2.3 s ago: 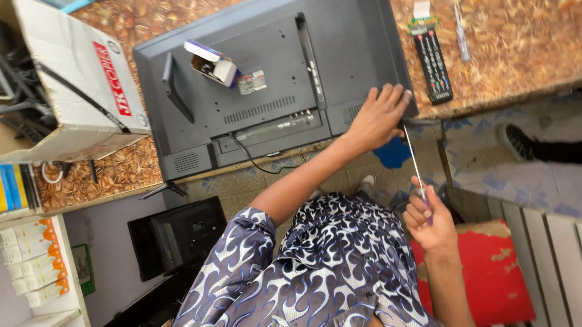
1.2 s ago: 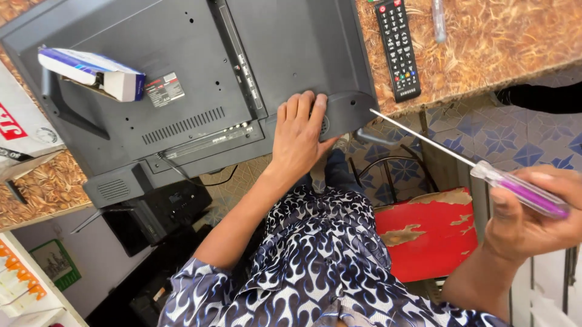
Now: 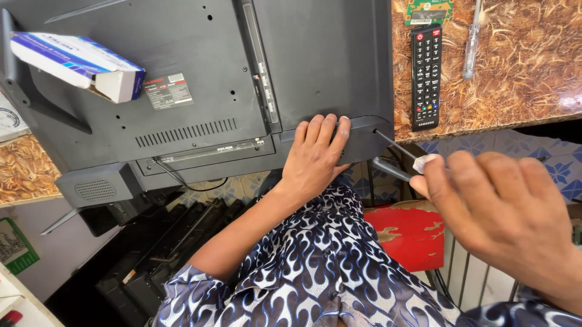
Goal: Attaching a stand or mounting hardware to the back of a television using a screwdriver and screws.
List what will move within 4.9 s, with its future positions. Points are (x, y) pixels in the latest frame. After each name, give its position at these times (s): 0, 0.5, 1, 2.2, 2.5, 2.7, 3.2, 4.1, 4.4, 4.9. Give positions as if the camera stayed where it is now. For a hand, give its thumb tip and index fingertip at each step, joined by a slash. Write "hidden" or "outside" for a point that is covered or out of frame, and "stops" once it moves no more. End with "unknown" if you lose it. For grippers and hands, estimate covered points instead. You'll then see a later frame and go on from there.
purple-handled screwdriver: (420, 163) (411, 175) (412, 166) (438, 134) (424, 146) (414, 139) (459, 102) (442, 139) (439, 138) (437, 153)
left hand: (347, 164)/(344, 120) (348, 161)/(338, 130) (353, 160)/(336, 132) (358, 153)/(346, 124) (359, 152)/(345, 125) (359, 151)/(346, 124) (364, 148)/(351, 125) (361, 150)/(349, 124) (360, 153)/(347, 122) (362, 155)/(349, 125)
right hand: (412, 186)/(432, 161) (413, 194)/(440, 172) (417, 178)/(446, 156) (437, 140)/(482, 132) (433, 150)/(467, 139) (412, 141)/(454, 140) (476, 103)/(483, 85) (446, 145)/(459, 137) (439, 130)/(471, 137) (446, 149)/(467, 148)

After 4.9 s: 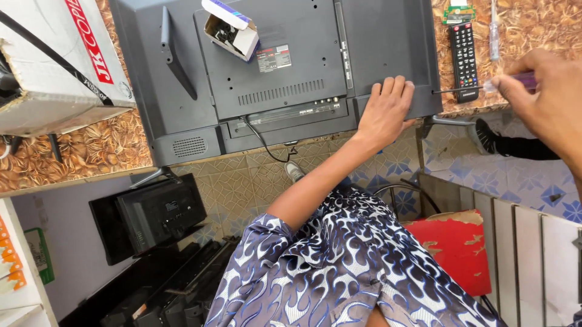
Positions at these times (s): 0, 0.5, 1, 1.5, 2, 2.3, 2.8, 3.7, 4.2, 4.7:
purple-handled screwdriver: (488, 86) (505, 77) (468, 116) (532, 174) (541, 184) (521, 177) (455, 154) (256, 142) (236, 137) (234, 135)
left hand: (414, 119)/(406, 85) (415, 120)/(408, 81) (346, 136)/(341, 117) (378, 125)/(380, 87) (381, 125)/(381, 90) (380, 122)/(382, 88) (306, 137)/(307, 128) (227, 156)/(200, 127) stops
right hand: (497, 77)/(512, 77) (506, 75)/(520, 70) (484, 119)/(504, 113) (559, 183)/(571, 186) (574, 193)/(581, 195) (551, 184)/(561, 181) (484, 157)/(472, 178) (262, 139)/(276, 127) (238, 134)/(254, 123) (235, 131)/(252, 120)

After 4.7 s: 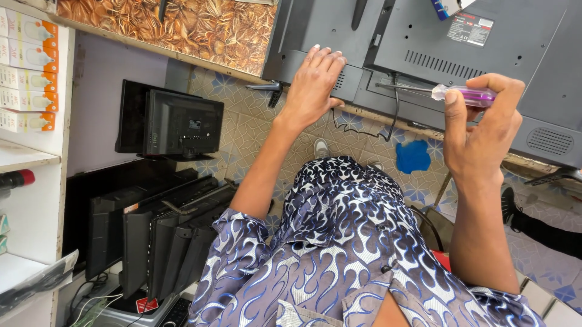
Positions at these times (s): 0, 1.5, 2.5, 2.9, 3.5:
purple-handled screwdriver: (437, 92) (394, 83) (421, 76) (459, 112) hidden
left hand: (344, 107)/(344, 61) (343, 108)/(343, 61) (342, 106)/(343, 61) (374, 76)/(349, 41) (342, 2)/outside
right hand: (454, 88)/(473, 86) (422, 93)/(405, 80) (413, 70)/(457, 79) (458, 116)/(473, 109) unknown

